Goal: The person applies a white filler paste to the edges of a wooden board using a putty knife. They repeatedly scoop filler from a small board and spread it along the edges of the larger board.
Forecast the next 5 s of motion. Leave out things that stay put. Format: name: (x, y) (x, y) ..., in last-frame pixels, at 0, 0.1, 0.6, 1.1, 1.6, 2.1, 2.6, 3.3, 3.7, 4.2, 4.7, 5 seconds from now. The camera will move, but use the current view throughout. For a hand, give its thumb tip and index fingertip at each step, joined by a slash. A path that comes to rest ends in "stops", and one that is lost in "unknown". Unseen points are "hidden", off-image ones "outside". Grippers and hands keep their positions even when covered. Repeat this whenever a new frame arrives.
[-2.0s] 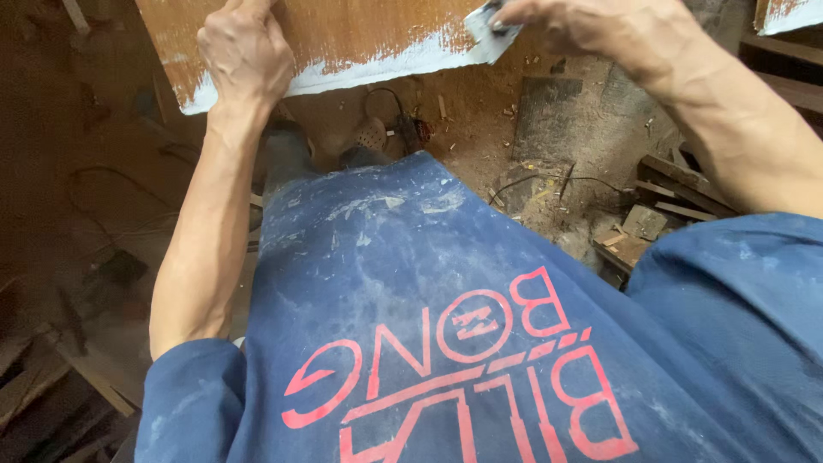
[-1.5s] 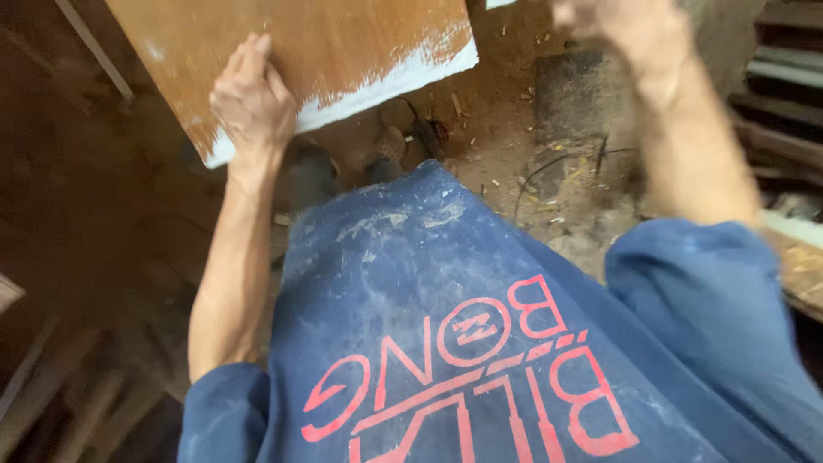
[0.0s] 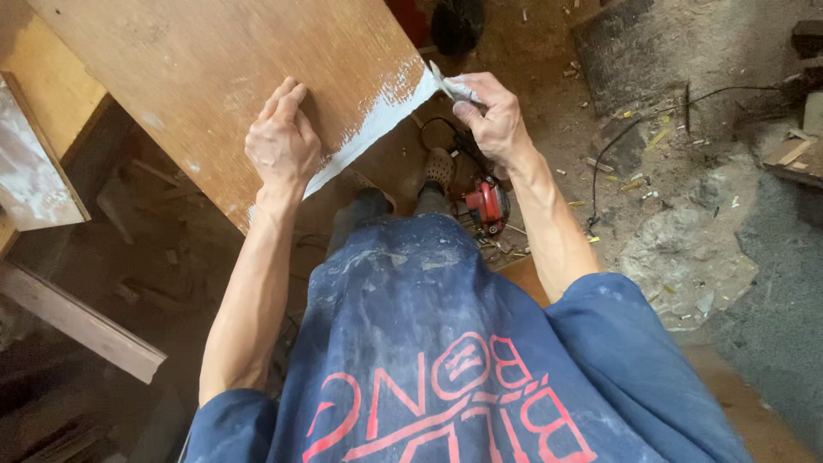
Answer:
putty knife: (455, 90) (465, 83) (452, 97) (381, 114) (358, 103) (452, 23) (421, 54) (397, 97) (385, 89) (408, 72) (412, 103) (399, 94)
left hand: (294, 110)/(301, 86) (293, 108)/(302, 86) (296, 101)/(302, 78) (291, 69)/(306, 46) (290, 56)/(310, 36) (283, 40)/(303, 24) (284, 30)/(308, 13) (295, 32)/(322, 17) (293, 40)/(322, 22) (301, 42)/(327, 26) stops
right hand: (452, 106)/(446, 85) (461, 99)/(454, 76) (438, 112)/(460, 84) (366, 124)/(384, 104) (345, 120)/(357, 102) (434, 40)/(459, 19) (405, 65)/(422, 44) (382, 113)/(396, 95) (375, 102)/(387, 80) (393, 88)/(408, 68) (397, 117)/(416, 100) (385, 105)/(404, 89)

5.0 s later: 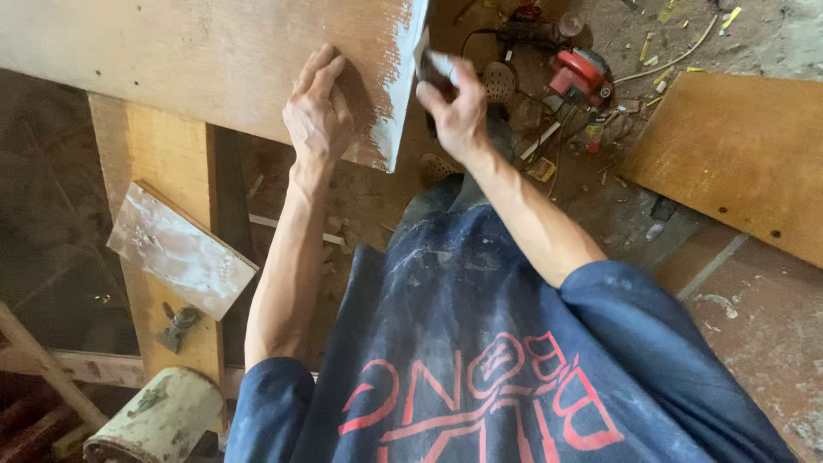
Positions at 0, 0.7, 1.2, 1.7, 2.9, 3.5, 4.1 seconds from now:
putty knife: (428, 67) (417, 146) (415, 162) (419, 169) (468, 144) (423, 189) (388, 158)
left hand: (328, 84)/(340, 58) (334, 94)/(344, 69) (336, 91)/(344, 72) (343, 88)/(348, 78) (327, 126)/(332, 104) (330, 105)/(343, 84) (335, 106)/(351, 87)
right hand: (421, 85)/(430, 59) (414, 155)/(420, 141) (412, 180)/(422, 161) (415, 188)/(424, 167) (462, 161)/(468, 137) (427, 192)/(433, 168) (394, 160)/(402, 142)

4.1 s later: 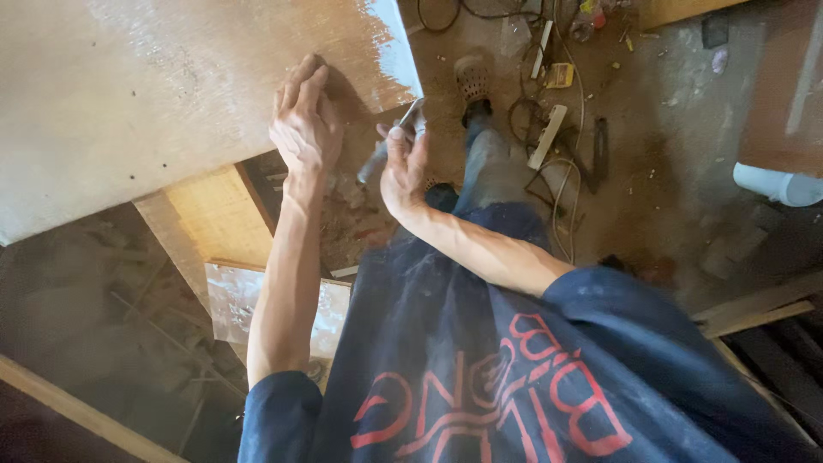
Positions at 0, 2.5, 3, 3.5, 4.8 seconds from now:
putty knife: (392, 135) outside outside outside outside
right hand: (396, 133)/(404, 115) outside outside outside outside

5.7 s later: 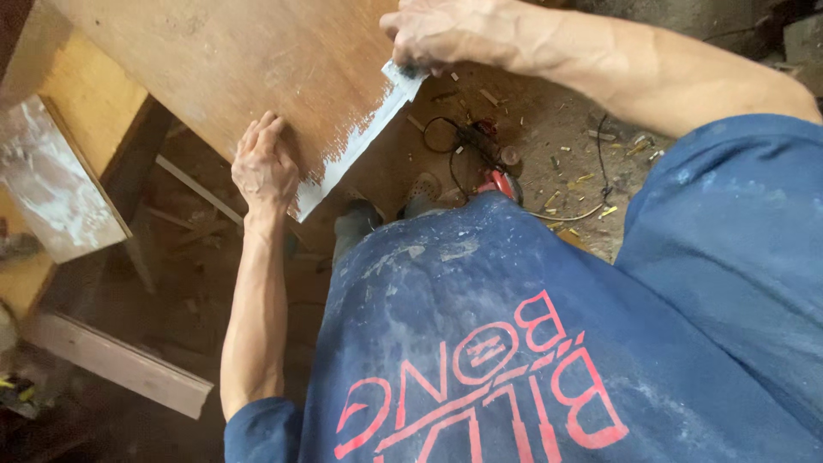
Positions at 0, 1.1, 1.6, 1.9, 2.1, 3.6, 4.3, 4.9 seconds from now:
putty knife: (408, 73) (445, 30) (481, 15) (336, 72) (304, 114) outside outside outside
left hand: (271, 142)/(279, 120) (274, 114)/(278, 95) (260, 93)/(266, 72) unknown
right hand: (426, 50)/(422, 64) (446, 44)/(447, 24) (470, 16)/outside (363, 88)/(334, 66) (332, 119)/(304, 113) outside outside outside

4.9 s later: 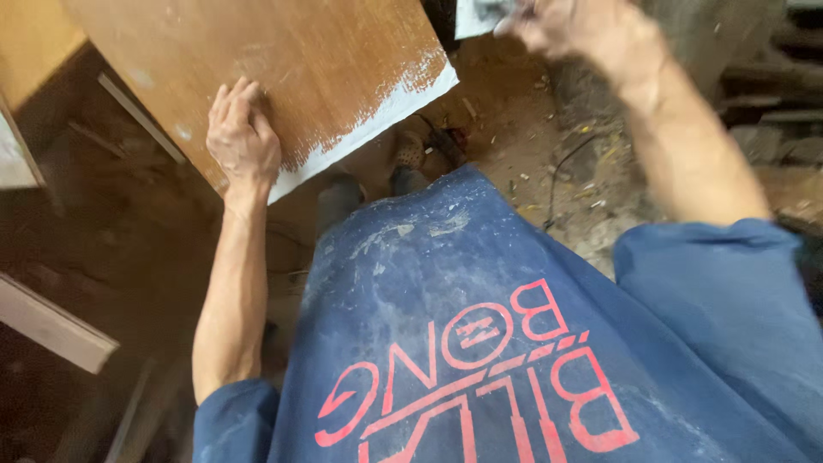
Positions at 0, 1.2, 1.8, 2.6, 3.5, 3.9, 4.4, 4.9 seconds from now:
putty knife: (486, 10) (411, 94) (402, 98) (402, 91) (496, 33) (399, 44) outside (404, 34)
left hand: (251, 109)/(254, 86) (286, 31)/(303, 14) (293, 34)/(313, 18) (300, 39)/(325, 23) (291, 53)/(301, 33) unknown
right hand: (500, 40)/(491, 13) (400, 103)/(412, 91) (397, 99)/(407, 89) (394, 93)/(407, 80) (511, 61)/(496, 36) (432, 14)/(397, 40) outside (440, 11)/(402, 34)

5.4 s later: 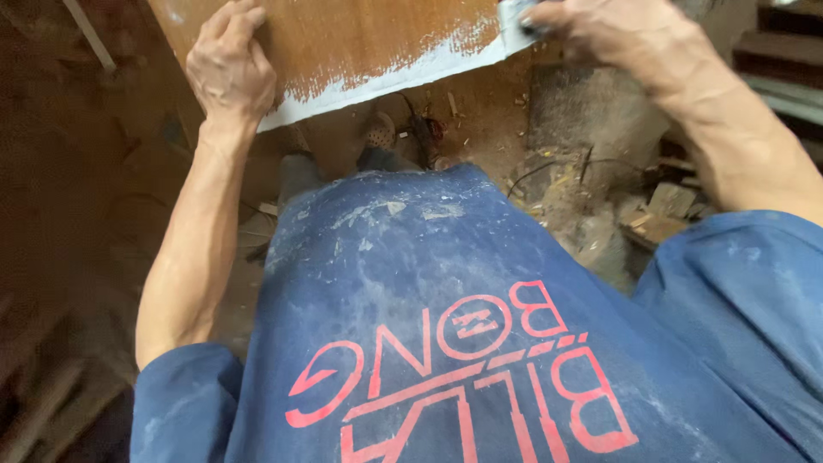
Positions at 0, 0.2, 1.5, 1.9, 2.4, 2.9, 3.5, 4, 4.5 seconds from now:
putty knife: (525, 22) (569, 40) (449, 73) (434, 87) (402, 97) (386, 106) (352, 116) (325, 121) (306, 120)
left hand: (241, 37)/(260, 12) (260, 22)/outside outside outside outside (288, 2)/outside (288, 3)/outside (277, 2)/outside outside
right hand: (554, 35)/(532, 22) (574, 68)/(576, 39) (438, 83)/(456, 72) (425, 96)/(441, 83) (394, 106)/(408, 92) (377, 108)/(390, 99) (340, 121)/(357, 112) (311, 128)/(333, 117) (293, 129)/(312, 119)

